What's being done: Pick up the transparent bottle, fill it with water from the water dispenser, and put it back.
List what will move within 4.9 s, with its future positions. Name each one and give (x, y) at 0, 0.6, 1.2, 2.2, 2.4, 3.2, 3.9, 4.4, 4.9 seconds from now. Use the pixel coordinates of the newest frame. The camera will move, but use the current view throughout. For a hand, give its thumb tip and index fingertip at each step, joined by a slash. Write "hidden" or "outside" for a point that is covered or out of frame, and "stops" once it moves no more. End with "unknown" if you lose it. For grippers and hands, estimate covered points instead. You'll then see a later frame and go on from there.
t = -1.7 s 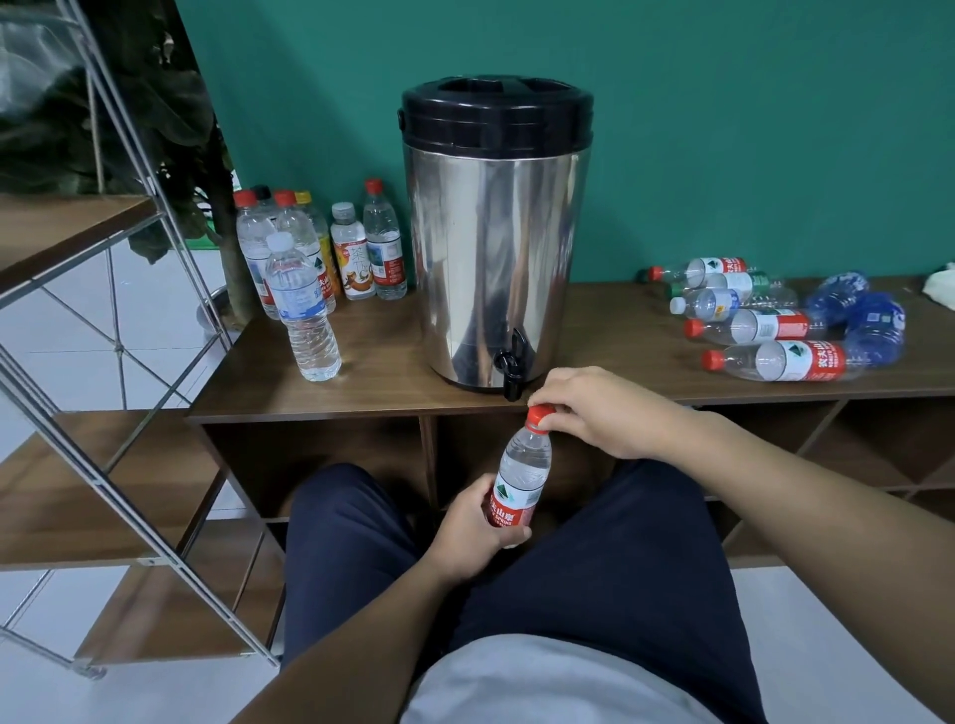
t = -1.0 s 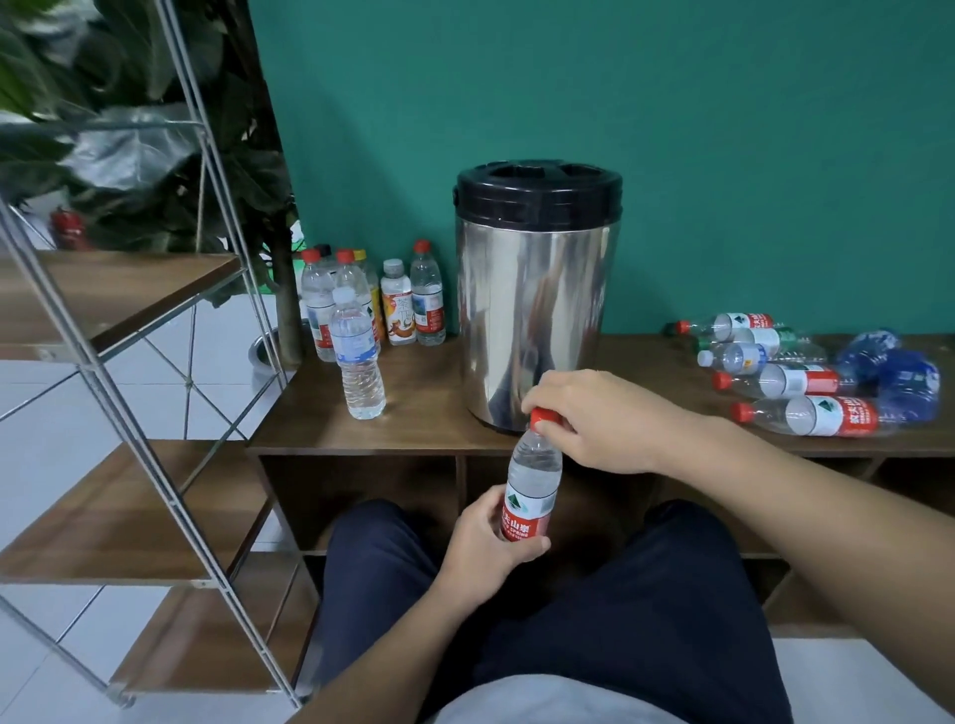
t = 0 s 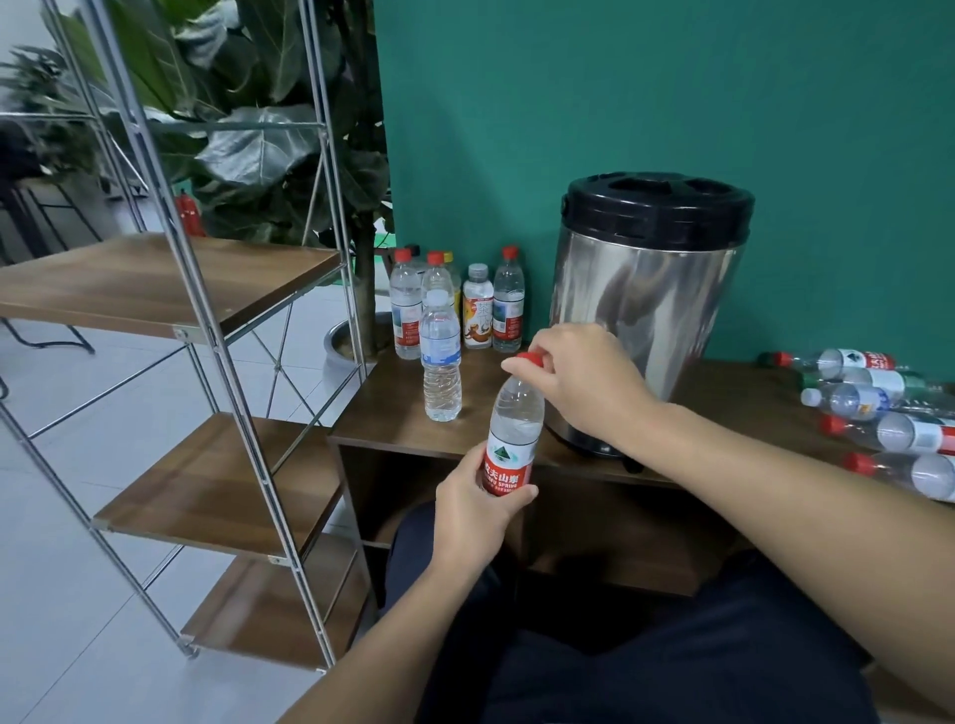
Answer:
clear bottle with red label: (512, 433) (491, 385) (490, 354) (502, 312) stops
clear bottle with blue label: (440, 357) (440, 357) (452, 346) (470, 308) stops
clear bottle with red label: (918, 475) (918, 475) (918, 475) (918, 475) (918, 475) (918, 475) (953, 474) (927, 439) (817, 400)
red bottle cap: (859, 464) (859, 464) (859, 464) (859, 464) (859, 464) (859, 464) (860, 463) (846, 402) (852, 328)
left hand: (539, 487)/(501, 439) (484, 426)/(468, 398) (458, 381)/(441, 356) (474, 360)/(461, 323) (472, 359)/(467, 333) (685, 335)/(692, 309) (886, 465)/(859, 440) (881, 407)/(873, 402) (840, 459)/(818, 406)
right hand: (504, 360)/(539, 373) (467, 406)/(493, 378) (474, 383)/(495, 369) (489, 354)/(495, 345) (486, 352)/(492, 339) (706, 320)/(688, 297) (941, 499)/(939, 439) (906, 458)/(926, 413) (826, 399)/(836, 369)

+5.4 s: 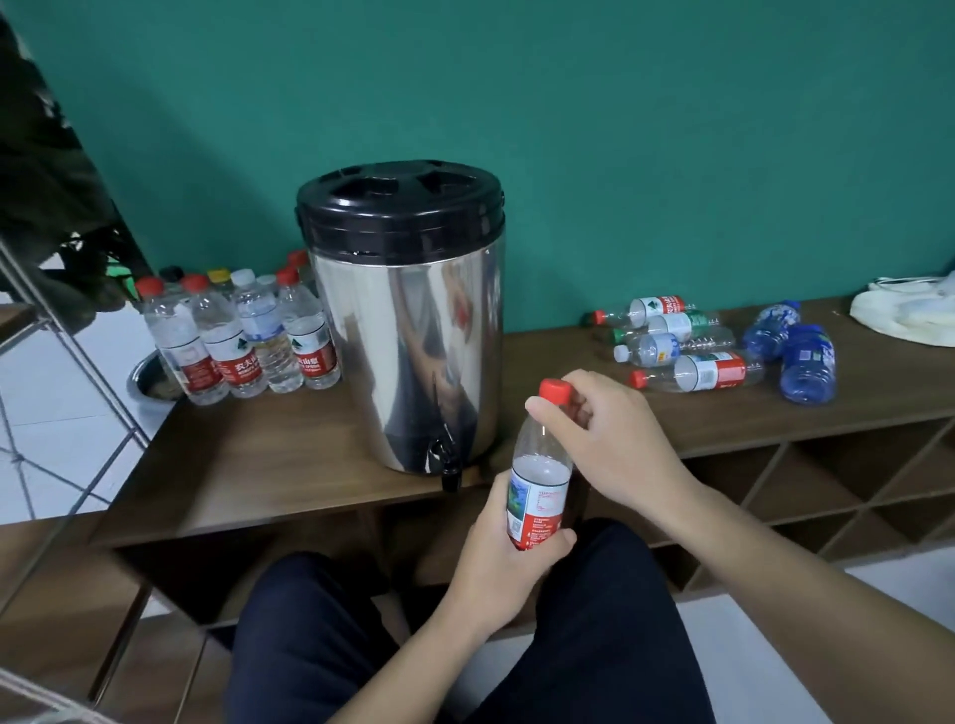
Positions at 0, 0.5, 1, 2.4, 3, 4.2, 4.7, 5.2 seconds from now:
clear bottle with red label: (540, 472) (504, 525) (500, 546) (445, 561) stops
red bottle cap: (555, 393) (537, 434) (521, 474) hidden hidden (528, 454) stops
black dispenser tap lever: (446, 443) (446, 443) (446, 443) (441, 435) (472, 451) (480, 447) stops
left hand: (572, 533)/(547, 480) (528, 581)/(509, 542) (516, 610)/(507, 564) (483, 618)/(462, 566) (479, 620)/(456, 573) (461, 638)/(469, 581) (469, 634)/(469, 584) (468, 621)/(466, 582)
right hand: (532, 399)/(563, 420) (506, 423)/(574, 462) (514, 477)/(541, 482) (442, 422)/(458, 463) (486, 445)/(461, 455) (451, 613)/(457, 574) (452, 617)/(458, 580) (444, 604)/(454, 579)

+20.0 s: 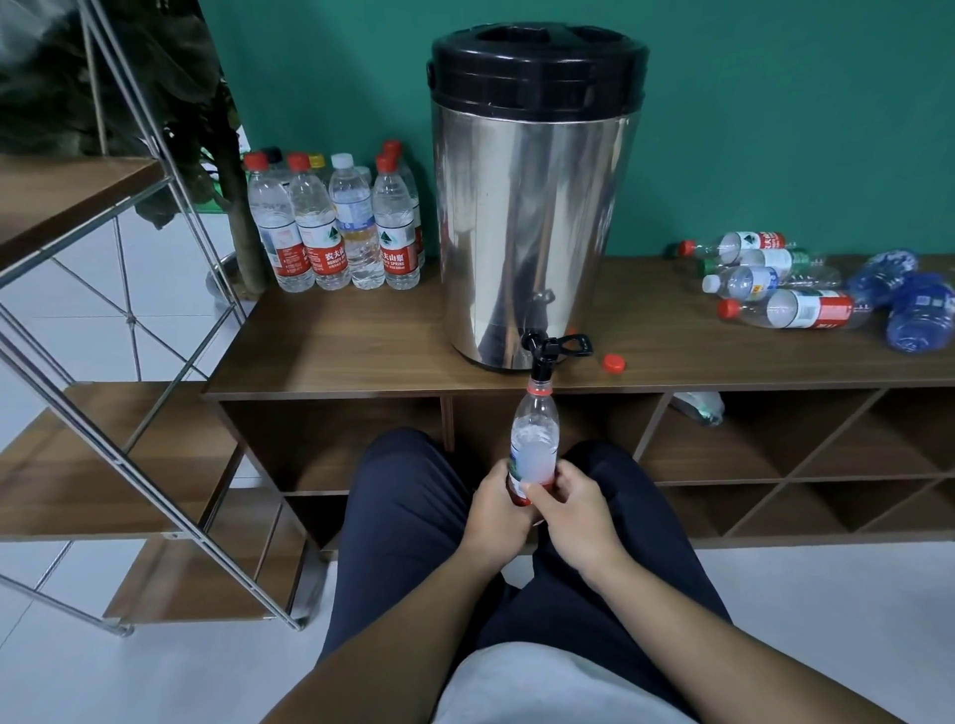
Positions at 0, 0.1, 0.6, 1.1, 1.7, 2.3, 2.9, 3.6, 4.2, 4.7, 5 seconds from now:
black dispenser tap lever: (573, 345) (573, 345) (573, 345) (573, 345) (561, 344) (560, 343) (558, 344) (558, 345) (571, 331) (553, 329) (553, 329)
left hand: (538, 506)/(532, 475) (539, 506)/(533, 475) (544, 507)/(533, 475) (552, 502)/(528, 465) (549, 496)/(528, 457) (546, 498)/(524, 458) (556, 489)/(533, 452) (558, 479)/(537, 449) (558, 480)/(537, 451) (553, 487)/(533, 456) (550, 493)/(534, 463)
right hand: (523, 487)/(528, 479) (524, 488)/(529, 479) (525, 488)/(528, 469) (588, 355)/(586, 343) (558, 333)/(553, 347) (554, 330)/(548, 346) (554, 332)/(547, 344) (556, 338)/(549, 346) (561, 329)/(551, 342) (591, 324)/(595, 341) (602, 364)/(617, 341)

